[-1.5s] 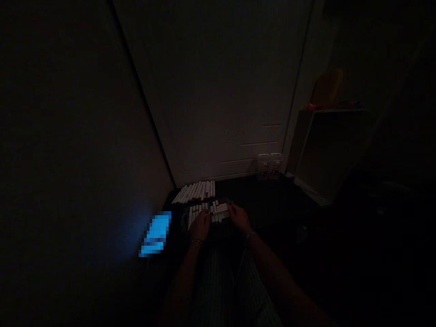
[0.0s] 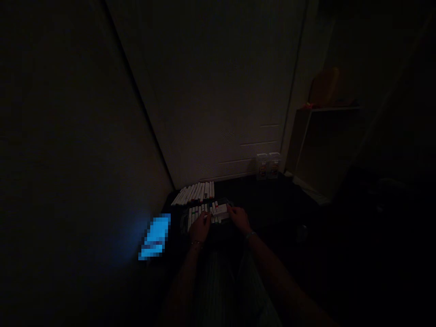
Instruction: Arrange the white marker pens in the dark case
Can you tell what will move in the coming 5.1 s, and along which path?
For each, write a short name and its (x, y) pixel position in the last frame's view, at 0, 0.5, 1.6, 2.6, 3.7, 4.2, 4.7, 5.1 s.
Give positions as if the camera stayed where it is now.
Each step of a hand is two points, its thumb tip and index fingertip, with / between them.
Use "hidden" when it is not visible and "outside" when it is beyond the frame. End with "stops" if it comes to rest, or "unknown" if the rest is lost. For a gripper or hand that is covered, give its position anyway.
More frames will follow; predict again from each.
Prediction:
right hand: (229, 206)/(228, 213) (229, 206)/(228, 212) (231, 207)/(229, 208) (229, 208)/(228, 210) (231, 206)/(230, 210) (233, 205)/(232, 210) (234, 204)/(233, 209) (238, 203)/(236, 207)

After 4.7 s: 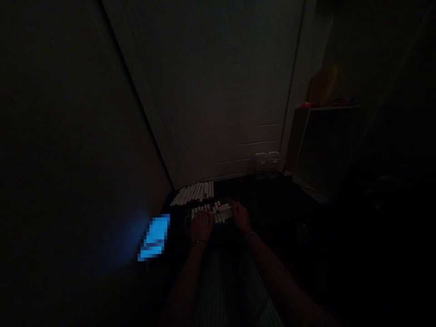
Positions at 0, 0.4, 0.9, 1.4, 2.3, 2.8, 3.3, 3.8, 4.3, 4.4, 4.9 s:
left hand: (212, 217)/(210, 211) (213, 218)/(212, 211) (213, 217)/(213, 211) (214, 217)/(214, 210) (218, 219)/(220, 214) (219, 219)/(221, 214) (215, 217)/(212, 211) (221, 221)/(214, 210) (216, 217)/(216, 212) stops
right hand: (234, 203)/(232, 209) (238, 202)/(236, 206) (237, 203)/(236, 207) (240, 204)/(238, 203) (242, 203)/(241, 200) (242, 203)/(240, 200) (240, 203)/(238, 201) (239, 203)/(236, 201) (235, 204)/(231, 203) stops

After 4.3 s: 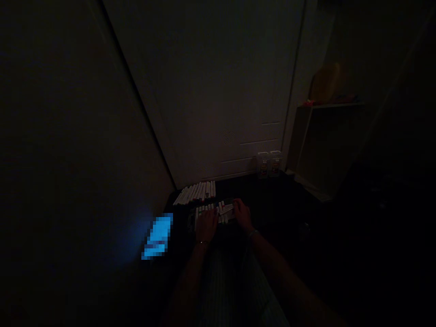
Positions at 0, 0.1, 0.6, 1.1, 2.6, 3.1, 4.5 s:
left hand: (218, 216)/(218, 211) (218, 216)/(219, 212) (216, 215)/(217, 212) (212, 214)/(214, 213) (208, 213)/(211, 212) stops

